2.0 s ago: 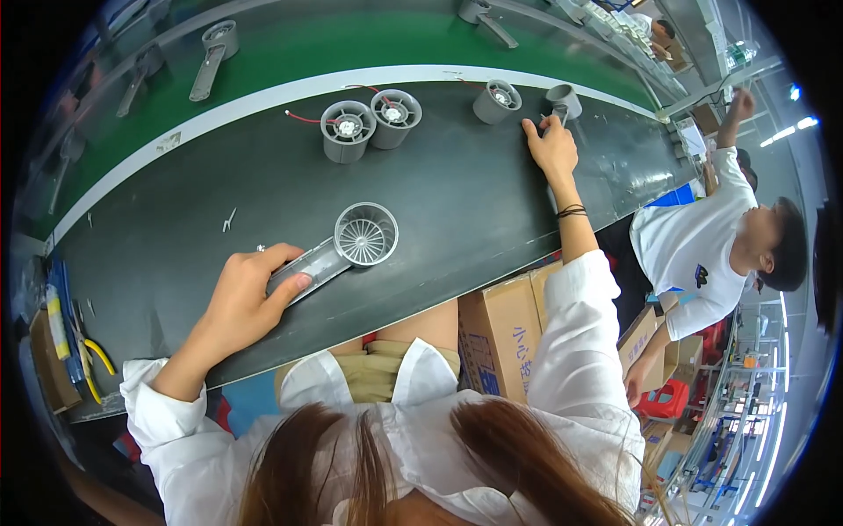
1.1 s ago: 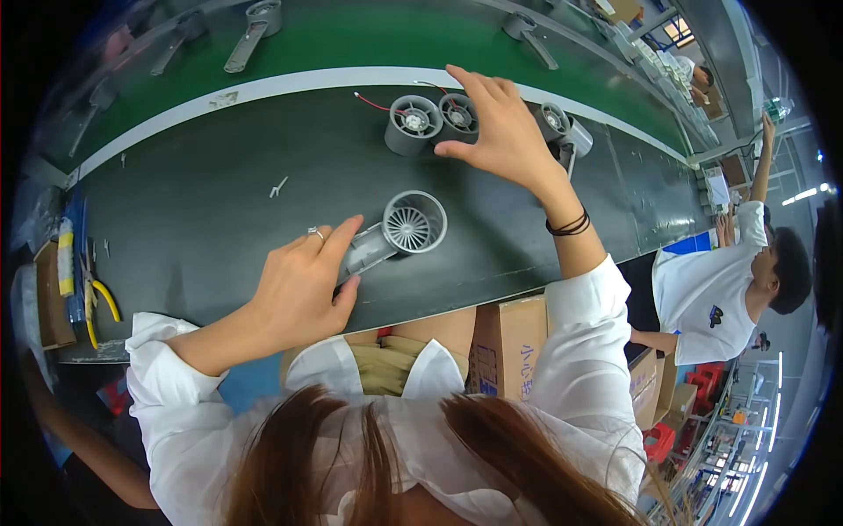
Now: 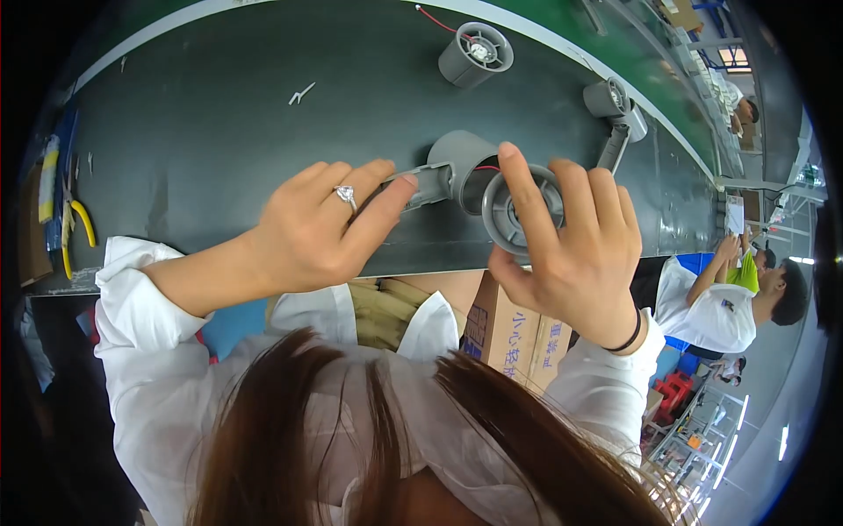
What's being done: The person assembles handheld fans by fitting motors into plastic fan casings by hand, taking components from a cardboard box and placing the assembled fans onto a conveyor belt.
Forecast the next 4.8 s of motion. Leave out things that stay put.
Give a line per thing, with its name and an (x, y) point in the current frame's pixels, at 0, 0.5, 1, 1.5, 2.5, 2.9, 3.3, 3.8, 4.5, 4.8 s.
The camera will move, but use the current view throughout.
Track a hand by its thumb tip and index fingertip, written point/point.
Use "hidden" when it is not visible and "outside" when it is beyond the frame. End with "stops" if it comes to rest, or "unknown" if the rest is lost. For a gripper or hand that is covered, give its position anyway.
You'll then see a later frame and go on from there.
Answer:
gray fan casing with handle: (445, 178) (449, 192) (441, 192) (422, 174) (375, 184) (360, 188) (401, 160) (401, 157) (395, 147) (395, 146)
gray cylindrical fan motor with red wire: (522, 210) (504, 256) (480, 252) (457, 240) (433, 187) (419, 157) (417, 199) (432, 214) (421, 200) (426, 201)
left hand: (377, 206)/(401, 175) (378, 221)/(376, 217) (381, 217)/(399, 211) (377, 198)/(384, 181) (360, 186)/(371, 168) (356, 177)/(369, 151) (356, 202)/(365, 178) stops
right hand: (530, 227)/(510, 152) (498, 264)/(528, 159) (475, 253)/(498, 153) (450, 241)/(478, 139) (436, 234)/(429, 185) (443, 193)/(436, 159) (397, 195)/(428, 138) (416, 185)/(423, 160) (399, 199)/(441, 160) (393, 214)/(441, 162)

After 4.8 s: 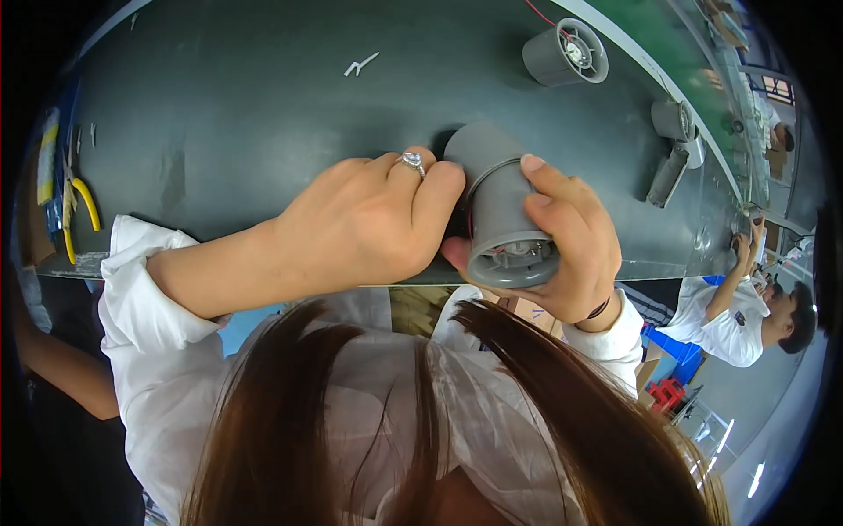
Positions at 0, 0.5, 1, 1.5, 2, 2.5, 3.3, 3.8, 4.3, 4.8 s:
gray fan casing with handle: (470, 149) (466, 142) (468, 146) (487, 136) (471, 132) (447, 140) (446, 146) (456, 140) (455, 135) (468, 139)
gray cylindrical fan motor with red wire: (507, 227) (520, 217) (515, 224) (513, 218) (532, 162) (495, 196) (506, 179) (516, 189) (515, 198) (519, 200)
left hand: (422, 202)/(429, 178) (444, 200)/(427, 171) (439, 205)/(430, 178) (434, 175)/(423, 170) (428, 158)/(443, 133) (406, 179)/(420, 160) (422, 176)/(423, 153) (409, 190)/(416, 174) (413, 191)/(407, 171) (409, 176)/(408, 167)
right hand: (464, 231)/(536, 190) (451, 219)/(551, 169) (452, 247)/(542, 181) (453, 239)/(536, 173) (456, 185)/(543, 92) (450, 203)/(508, 136) (450, 204)/(502, 121) (460, 235)/(517, 135) (448, 252)/(544, 149) (457, 261)/(541, 145)

